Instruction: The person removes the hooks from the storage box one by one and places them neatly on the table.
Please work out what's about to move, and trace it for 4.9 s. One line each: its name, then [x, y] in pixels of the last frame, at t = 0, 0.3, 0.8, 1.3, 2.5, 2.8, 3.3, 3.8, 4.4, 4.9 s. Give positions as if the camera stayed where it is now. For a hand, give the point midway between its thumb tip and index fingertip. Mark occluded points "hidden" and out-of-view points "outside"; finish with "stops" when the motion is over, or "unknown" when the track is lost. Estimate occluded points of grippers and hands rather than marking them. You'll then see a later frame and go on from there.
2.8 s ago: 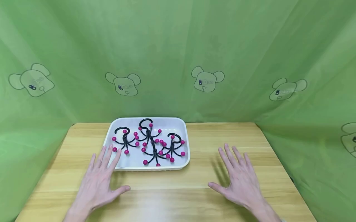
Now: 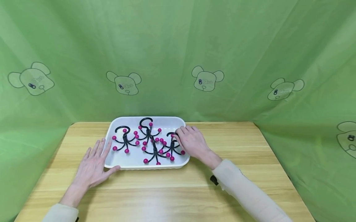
black hook with pink ball tips: [172, 146] [173, 141] [181, 134] [197, 130] [204, 137] stops
right hand: [185, 135] [187, 130] [195, 120] [210, 116] [216, 124] [215, 125] [216, 126] [215, 124] [196, 127] [175, 134]

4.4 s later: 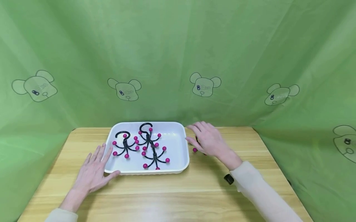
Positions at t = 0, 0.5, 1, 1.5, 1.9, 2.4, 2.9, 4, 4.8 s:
black hook with pink ball tips: [155, 155] [155, 155] [155, 155] [155, 155] [155, 155] [154, 155] [155, 155] [164, 148] [192, 146]
right hand: [195, 131] [174, 138] [165, 143] [161, 145] [159, 145] [163, 145] [165, 145] [175, 136] [205, 131]

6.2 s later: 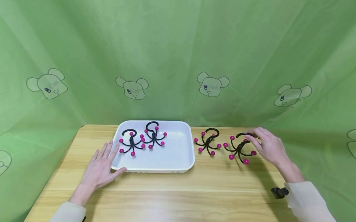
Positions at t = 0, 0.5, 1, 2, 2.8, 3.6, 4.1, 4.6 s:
right hand: [254, 134] [253, 134] [251, 133] [253, 130] [231, 123] [191, 129] [173, 128] [166, 127]

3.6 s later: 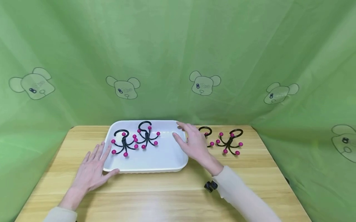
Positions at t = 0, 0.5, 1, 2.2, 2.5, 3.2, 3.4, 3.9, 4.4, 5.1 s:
right hand: [184, 128] [166, 127] [159, 126] [151, 125] [151, 125] [156, 127] [156, 127] [155, 126] [156, 124] [160, 122]

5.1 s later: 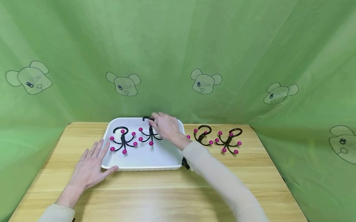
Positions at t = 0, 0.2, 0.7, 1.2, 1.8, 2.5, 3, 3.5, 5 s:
black hook with pink ball tips: [151, 131] [153, 129] [158, 131] [171, 134] [195, 146] [209, 167] [210, 175] [208, 173] [206, 171]
right hand: [159, 120] [161, 119] [169, 120] [184, 121] [209, 135] [223, 157] [224, 166] [223, 163] [191, 156]

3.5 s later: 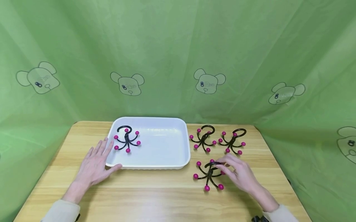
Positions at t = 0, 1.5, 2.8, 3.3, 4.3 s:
right hand: [226, 164] [193, 155] [140, 132] [136, 126] [135, 128]

